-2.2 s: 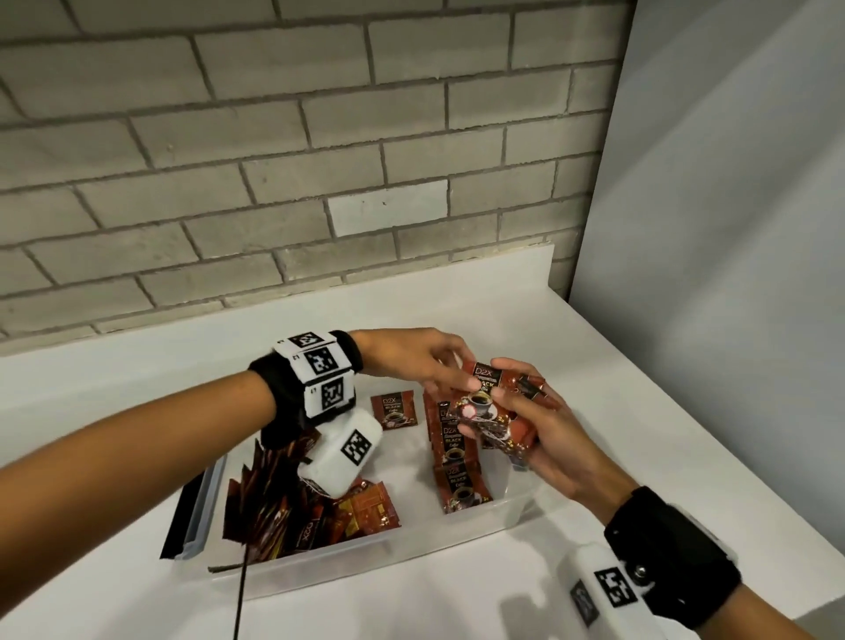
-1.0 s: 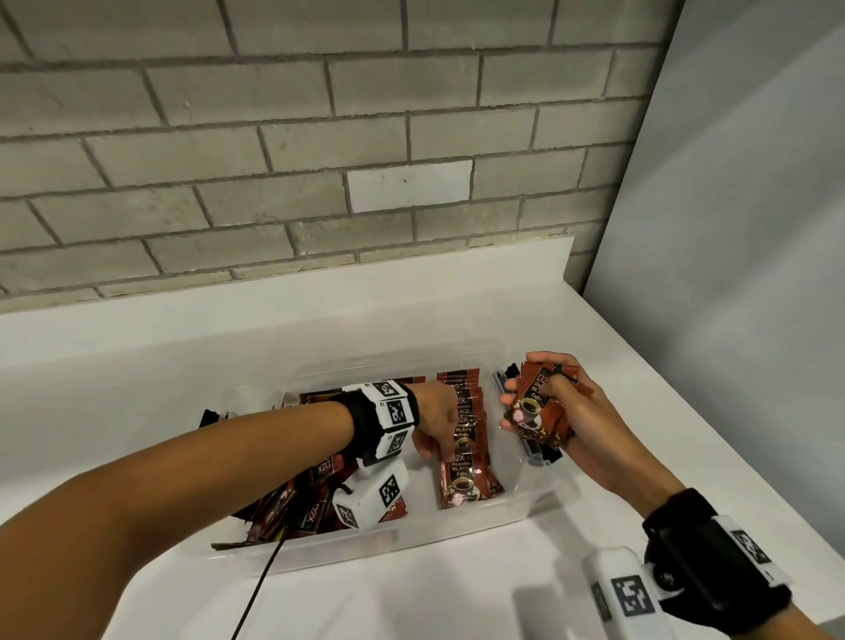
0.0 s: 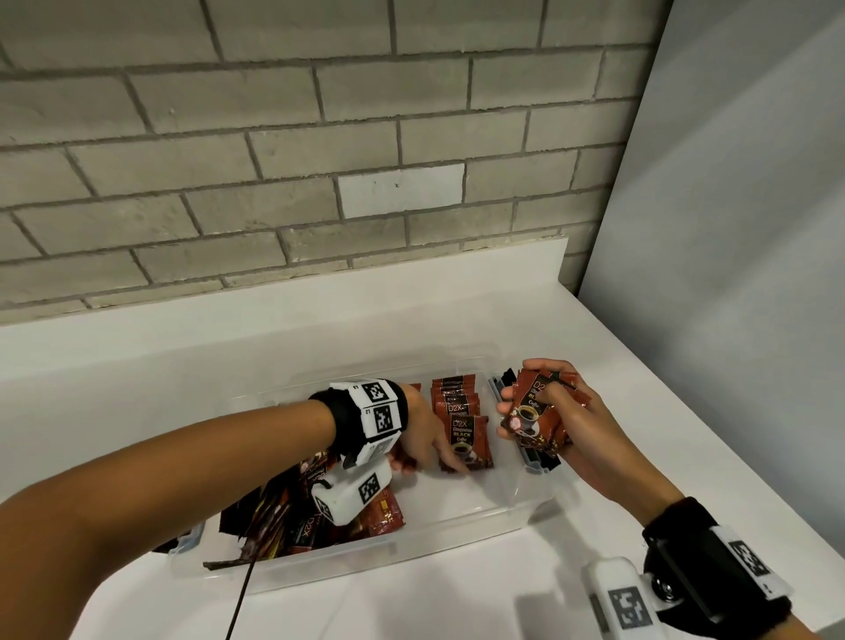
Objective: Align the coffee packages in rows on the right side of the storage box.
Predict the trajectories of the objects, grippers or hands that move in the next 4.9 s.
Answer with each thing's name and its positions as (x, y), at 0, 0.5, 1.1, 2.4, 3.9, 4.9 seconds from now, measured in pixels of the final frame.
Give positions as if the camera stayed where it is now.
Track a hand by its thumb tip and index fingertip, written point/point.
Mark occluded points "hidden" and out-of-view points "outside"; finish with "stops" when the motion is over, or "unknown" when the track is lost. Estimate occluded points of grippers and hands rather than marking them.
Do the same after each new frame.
stack of red coffee packets: (539, 410) (536, 415) (538, 416) (539, 418) (538, 417) (558, 402)
row of overlapping red coffee packets: (461, 422) (459, 408) (460, 411) (463, 422) (467, 436) (474, 453)
left hand: (426, 457)/(471, 465) (423, 457)/(467, 440) (437, 447)/(469, 440) (426, 479)/(460, 464) (439, 466)/(480, 436) (434, 427)/(434, 425)
right hand: (539, 389)/(521, 366) (531, 392)/(516, 365) (532, 392)/(516, 367) (531, 392)/(518, 367) (530, 395)/(517, 366) (551, 381)/(543, 366)

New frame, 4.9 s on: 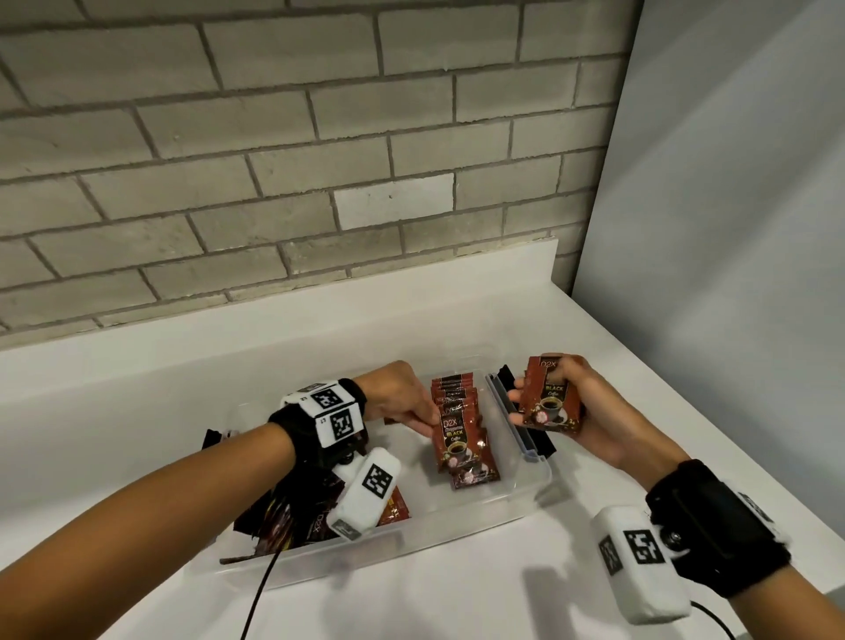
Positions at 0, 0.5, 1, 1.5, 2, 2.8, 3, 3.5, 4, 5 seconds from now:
stack of red coffee packets: (551, 393) (527, 406) (523, 392) (529, 390) (533, 402) (549, 385) (533, 391) (539, 418) (556, 412) (468, 467)
red coffee packet: hidden hidden (494, 419) (474, 469) (478, 477) hidden hidden hidden hidden hidden
red coffee packet: hidden hidden hidden hidden (494, 399) (480, 468) (483, 475) (477, 481) (477, 481) hidden
red coffee packet: hidden hidden hidden hidden hidden hidden hidden (495, 398) (468, 437) hidden
left hand: (434, 423)/(434, 421) (452, 441)/(450, 439) (469, 393)/(474, 395) (456, 447)/(456, 446) (473, 419)/(478, 413) (455, 455)/(459, 456) (462, 458)/(462, 462) (476, 399)/(490, 377) (451, 445)/(450, 446) (426, 470)/(428, 470)
right hand: (543, 373)/(534, 360) (510, 405)/(509, 375) (486, 399)/(497, 375) (527, 382)/(516, 363) (505, 399)/(507, 371) (549, 381)/(532, 349) (529, 389)/(519, 359) (507, 400)/(503, 383) (536, 366)/(534, 380) (471, 458)/(467, 441)

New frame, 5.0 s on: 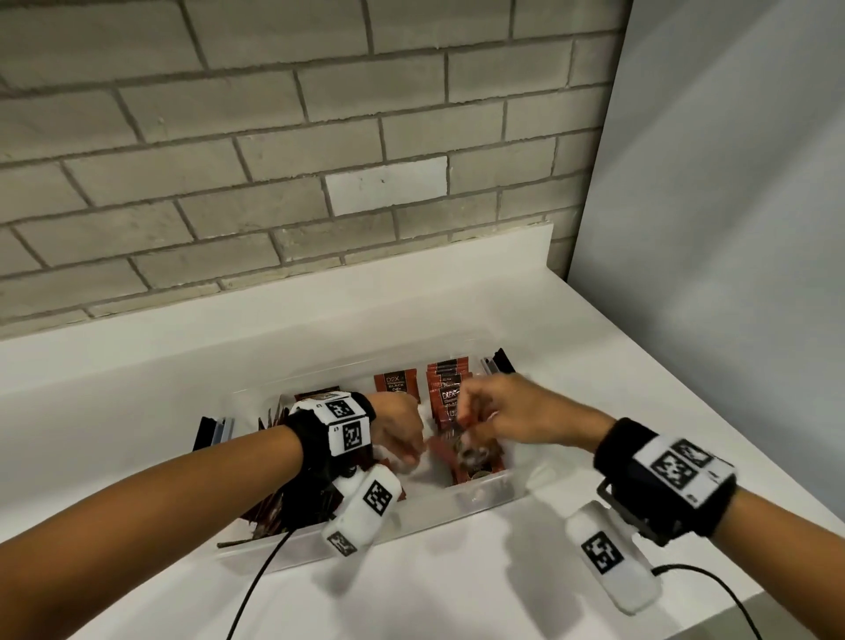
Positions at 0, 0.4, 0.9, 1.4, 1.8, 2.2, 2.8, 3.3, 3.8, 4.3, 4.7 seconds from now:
row of overlapping red coffee packets: (453, 402) (444, 412) (440, 410) (440, 409) (442, 406) (438, 398) (435, 400) (390, 460) stops
bunch of red coffee packets: hidden hidden hidden hidden hidden hidden hidden hidden (314, 432) (299, 395) (357, 377)
left hand: (423, 453)/(425, 453) (416, 446)/(446, 425) (431, 445)/(451, 428) (429, 447)/(445, 421) (426, 454)/(447, 442) (454, 474)/(460, 465) (463, 479)/(457, 472) (328, 409)/(356, 422) (251, 481)/(285, 470) (258, 392)/(267, 383) (331, 371)/(327, 363)
right hand: (467, 440)/(463, 423) (475, 437)/(471, 432) (478, 425)/(473, 391) (480, 426)/(472, 387) (491, 423)/(473, 391) (471, 430)/(464, 374) (474, 424)/(458, 369) (431, 417)/(434, 392) (304, 444)/(322, 449) (324, 394)/(327, 389) (384, 356)/(354, 362)

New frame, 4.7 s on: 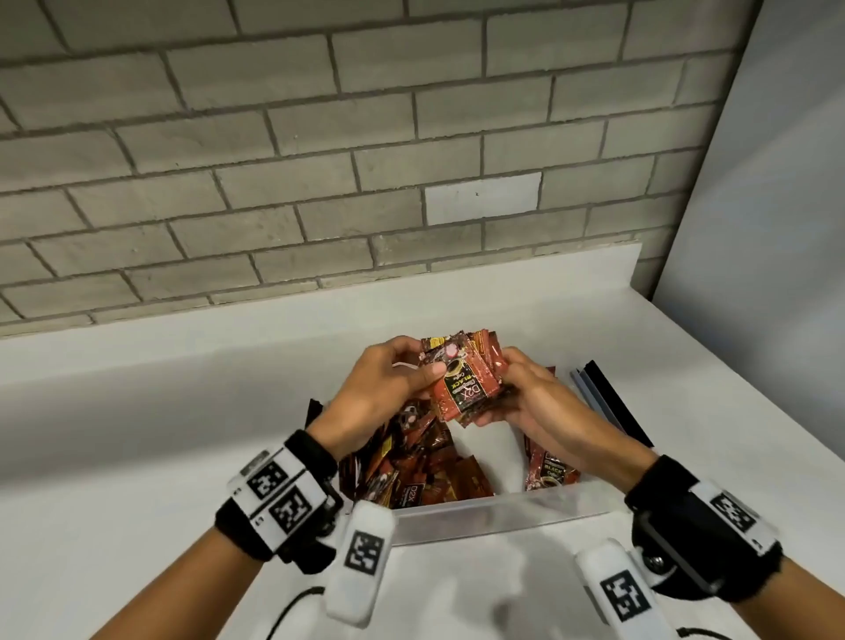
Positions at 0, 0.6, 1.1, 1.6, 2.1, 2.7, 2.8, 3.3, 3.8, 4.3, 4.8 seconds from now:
bunch of red coffee packets: (465, 373) (485, 404) (515, 422) (519, 419) (519, 424) (524, 433) (523, 436) (510, 440) (515, 441) (518, 436) (567, 411)
left hand: (441, 365)/(434, 358) (504, 394)/(530, 378) (542, 433)/(549, 416) (550, 447)/(561, 435) (556, 449)/(561, 423) (507, 381)/(548, 394) (522, 415)/(548, 404) (510, 412)/(534, 418) (536, 470)/(545, 429) (559, 446)/(540, 402) (584, 422)/(572, 386)
right hand: (493, 356)/(464, 358) (495, 402)/(517, 357) (488, 488)/(505, 374) (504, 489)/(494, 362) (514, 509)/(505, 363) (519, 489)/(499, 358) (525, 494)/(504, 360) (505, 512)/(503, 363) (514, 498)/(463, 410) (527, 477)/(471, 393) (563, 392)/(528, 372)

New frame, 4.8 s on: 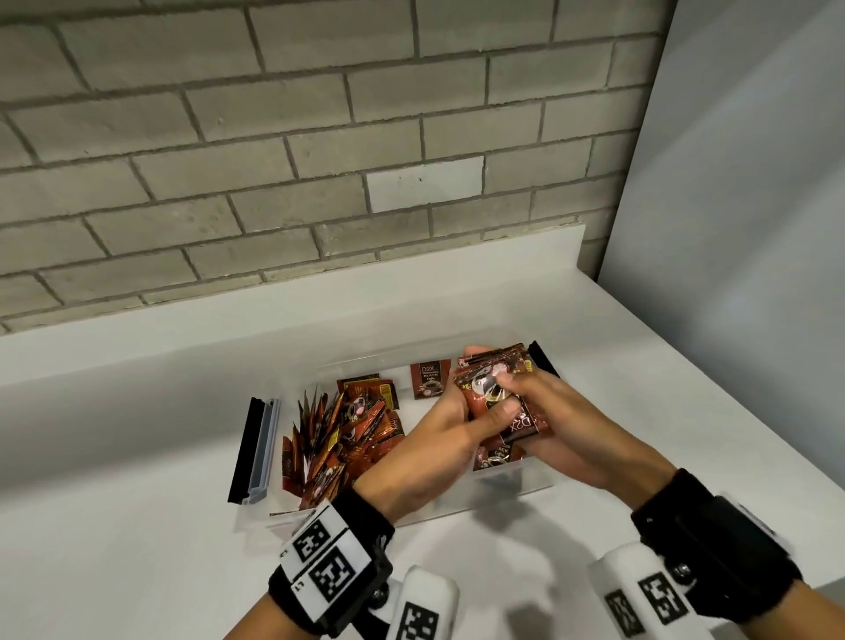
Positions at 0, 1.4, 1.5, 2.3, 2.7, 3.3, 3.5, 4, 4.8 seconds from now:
bunch of red coffee packets: (500, 392) (623, 363) (622, 365) (604, 372) (569, 384) (547, 387) (564, 377) (606, 369) (612, 374)
red coffee packet: hidden (491, 438) (497, 441) (514, 447) (516, 444) (516, 444) (516, 444) hidden hidden
red coffee packet: hidden hidden hidden hidden hidden (534, 374) (523, 355) (507, 421) (515, 443)
left hand: (515, 402)/(507, 367) (489, 426)/(490, 415) (495, 432)/(492, 421) (482, 440)/(492, 444) (490, 414)/(499, 417) (504, 368)/(511, 354) (493, 349)/(503, 336) (492, 416)/(513, 390) (510, 425)/(521, 415)
right hand: (494, 374)/(464, 356) (593, 363)/(590, 318) (593, 362)/(589, 319) (579, 366)/(571, 327) (554, 372)/(534, 341) (522, 374)/(515, 345) (546, 348)/(528, 342) (597, 340)/(577, 338) (602, 344)/(583, 341)

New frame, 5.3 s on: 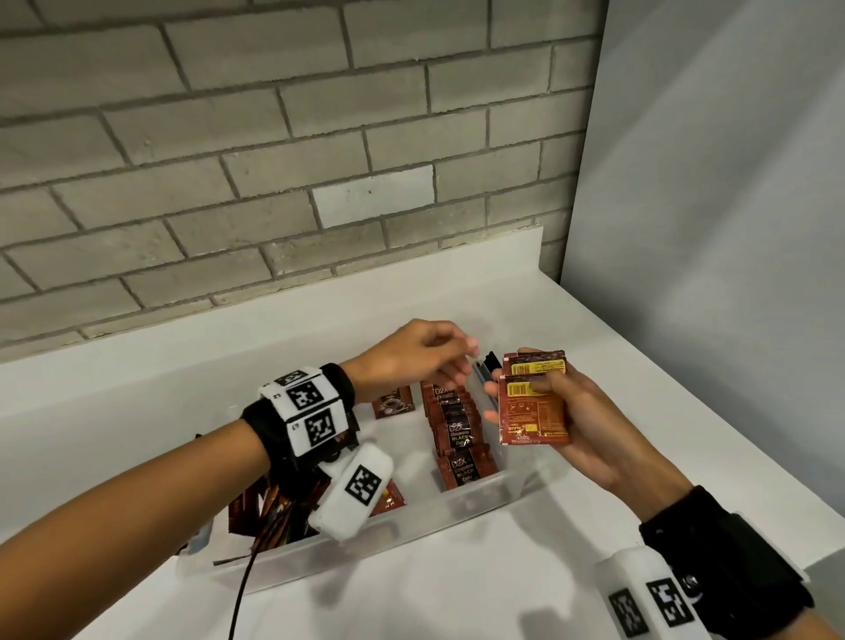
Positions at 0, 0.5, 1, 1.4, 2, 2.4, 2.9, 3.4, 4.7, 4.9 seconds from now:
bunch of red coffee packets: (533, 397) (524, 385) (549, 384) (544, 393) (527, 395) (523, 397) (545, 391) (546, 393) (534, 401) (550, 397)
red coffee packet: hidden (498, 416) (457, 384) (466, 455) (468, 466) (468, 466) (468, 466) hidden hidden hidden
red coffee packet: hidden hidden hidden hidden hidden (482, 401) (466, 425) (468, 463) (480, 465) (480, 465)
red coffee packet: hidden hidden hidden hidden hidden hidden hidden hidden (457, 405) (459, 439)
left hand: (473, 345)/(476, 358) (480, 454)/(501, 406) (444, 388)/(440, 384) (442, 458)/(452, 451) (463, 413)/(450, 406) (462, 405)/(476, 390) (445, 427)/(447, 423) (447, 482)/(450, 475) (435, 418)/(435, 420) (436, 445)/(433, 447)
right hand: (526, 380)/(512, 354) (496, 377)/(486, 367) (544, 355)/(521, 356) (541, 382)/(522, 359) (511, 385)/(509, 369) (494, 380)/(487, 374) (544, 363)/(511, 368) (545, 375)/(516, 375) (534, 364)/(514, 363) (551, 371)/(531, 361)

